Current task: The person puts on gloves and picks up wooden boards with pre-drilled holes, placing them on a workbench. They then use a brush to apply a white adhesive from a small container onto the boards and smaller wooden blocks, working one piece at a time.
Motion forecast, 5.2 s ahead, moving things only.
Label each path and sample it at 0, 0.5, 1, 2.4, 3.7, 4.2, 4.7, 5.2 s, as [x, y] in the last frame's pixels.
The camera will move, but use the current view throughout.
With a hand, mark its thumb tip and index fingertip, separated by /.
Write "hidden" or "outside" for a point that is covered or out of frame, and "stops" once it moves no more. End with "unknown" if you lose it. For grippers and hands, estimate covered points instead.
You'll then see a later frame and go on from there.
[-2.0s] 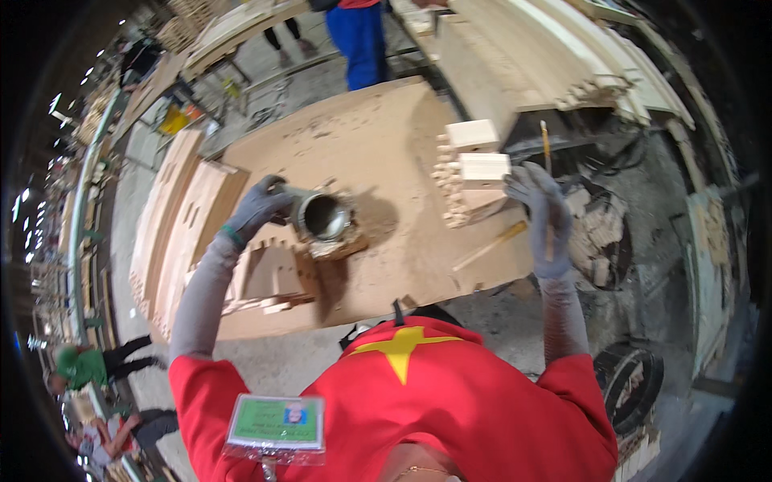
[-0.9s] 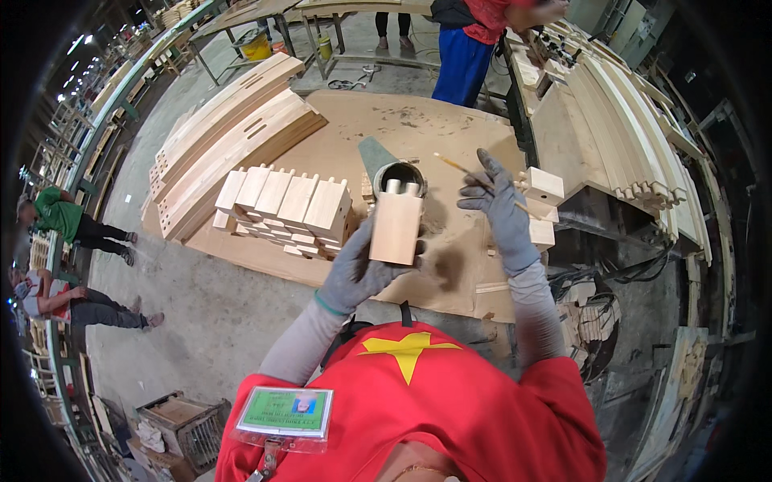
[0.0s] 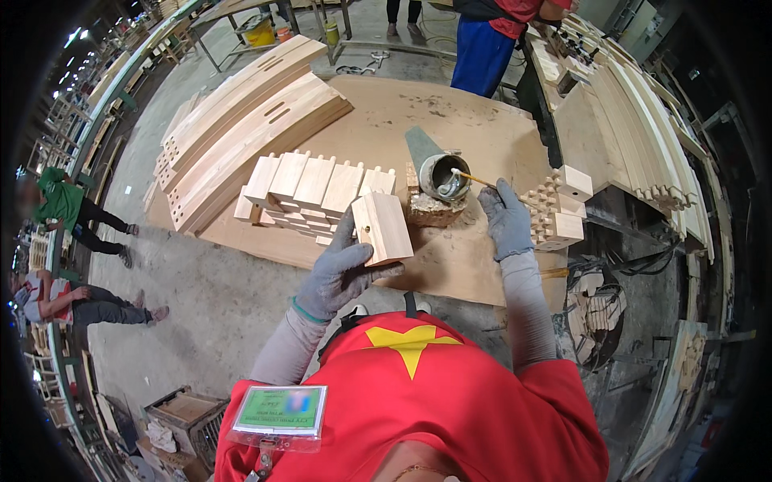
thin wooden-handled glue brush: [480, 182] [471, 180] [465, 209] [506, 208] [504, 171] [494, 180] [465, 186] [480, 203]
small wooden block with pegs: [382, 228] [396, 222] [410, 220] [429, 184] [491, 147] stops
small wooden block with pegs: [376, 184] [376, 184] [376, 184] [376, 184] [324, 178] [332, 202] [367, 206] [389, 211]
left hand: [365, 249]/[371, 202] [364, 214]/[406, 212] [366, 207]/[410, 208] [435, 192]/[439, 156] [326, 213]/[308, 155] [324, 236]/[322, 177] [365, 237]/[355, 177] [392, 246]/[382, 174]
right hand: [498, 184]/[494, 184] [503, 183]/[498, 184] [474, 213]/[476, 211] [479, 183]/[486, 151] [495, 169]/[496, 164] [476, 179]/[481, 178] [487, 190]/[484, 190] [495, 190]/[490, 196]

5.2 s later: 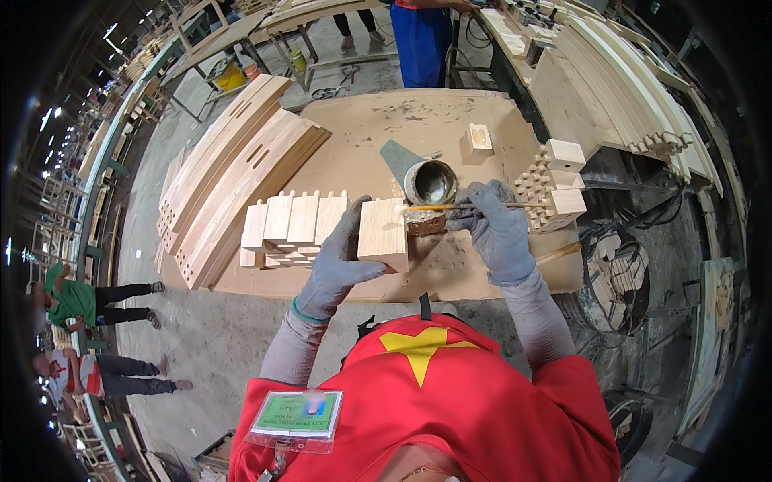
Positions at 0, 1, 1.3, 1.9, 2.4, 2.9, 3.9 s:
thin wooden-handled glue brush: [470, 206] [461, 234] [454, 249] [466, 230] [471, 199] [485, 176] [507, 137]
small wooden block with pegs: [382, 234] [390, 243] [388, 246] [385, 250] [424, 191] [452, 114] [468, 128]
left hand: [389, 270]/[368, 198] [394, 284]/[373, 202] [390, 291]/[371, 202] [386, 298]/[369, 201] [419, 239]/[392, 149] [353, 176]/[288, 116] [385, 258]/[346, 202]
right hand: [483, 189]/[479, 196] [457, 240]/[458, 227] [458, 245]/[463, 240] [476, 227]/[477, 226] [447, 188]/[454, 146] [444, 118]/[460, 108] [476, 118]/[471, 122]

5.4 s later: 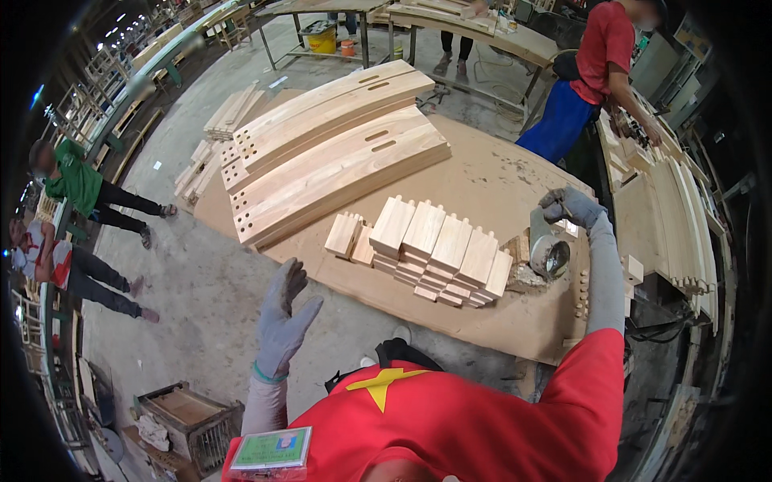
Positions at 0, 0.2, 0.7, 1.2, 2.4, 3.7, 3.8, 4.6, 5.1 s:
thin wooden-handled glue brush: hidden hidden [520, 138] [272, 136] [180, 186] [242, 157] [242, 156] [238, 148] [197, 144]
round glue cup with flat grey handle: [549, 254] [547, 257] [507, 209] [226, 215] [180, 156] [194, 181] [194, 182] [186, 182] [188, 173]
left hand: [318, 303]/[293, 263] [325, 273]/[304, 231] [361, 214]/[369, 186] [181, 200]/[210, 189] [131, 160]/[161, 131] [163, 174]/[177, 162] [163, 174]/[177, 162] [160, 177]/[167, 164] [163, 167]/[169, 153]
right hand: [546, 213]/[541, 205] [545, 219]/[540, 212] [496, 147]/[500, 137] [265, 118]/[270, 120] [178, 197]/[174, 188] [228, 166]/[241, 168] [228, 166]/[241, 168] [226, 158]/[236, 160] [190, 148]/[198, 143]

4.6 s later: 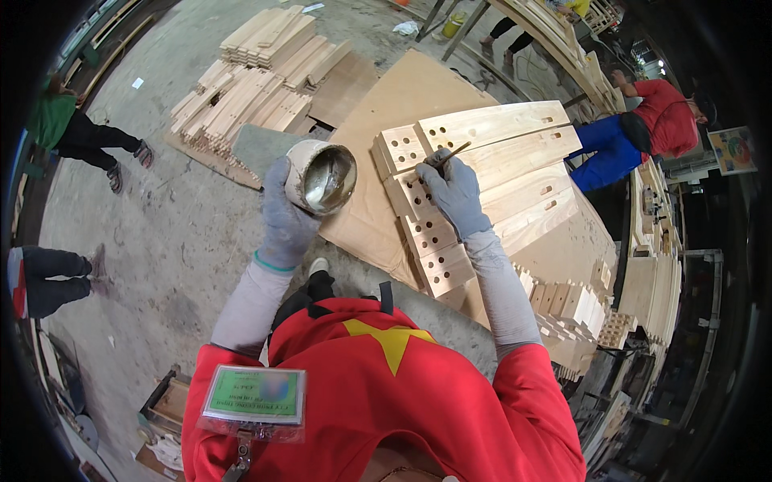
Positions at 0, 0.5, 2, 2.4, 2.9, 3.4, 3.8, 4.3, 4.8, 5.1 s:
thin wooden-handled glue brush: [444, 160] [493, 193] [462, 173] [494, 187] [439, 272] [465, 213] [460, 159] [467, 163] [495, 194] [453, 209]
round glue cup with flat grey handle: [321, 177] [343, 168] [329, 162] [363, 170] [375, 156] [369, 143] [339, 147] [352, 145] [402, 134] [387, 125]
left hand: [302, 177]/[312, 145] [334, 166]/[340, 131] [356, 182]/[319, 141] [374, 178]/[361, 137] [328, 142]/[368, 106] [380, 155]/[364, 107] [350, 158]/[326, 118] [332, 137]/[345, 115] [357, 123]/[386, 83] [331, 109]/[368, 73]
right hand: [420, 168]/[425, 171] [469, 186]/[474, 177] [444, 176]/[452, 181] [480, 179]/[478, 181] [427, 269]/[426, 257] [460, 210]/[457, 202] [440, 159]/[443, 168] [448, 160]/[454, 166] [471, 188]/[477, 173] [441, 214]/[446, 199]

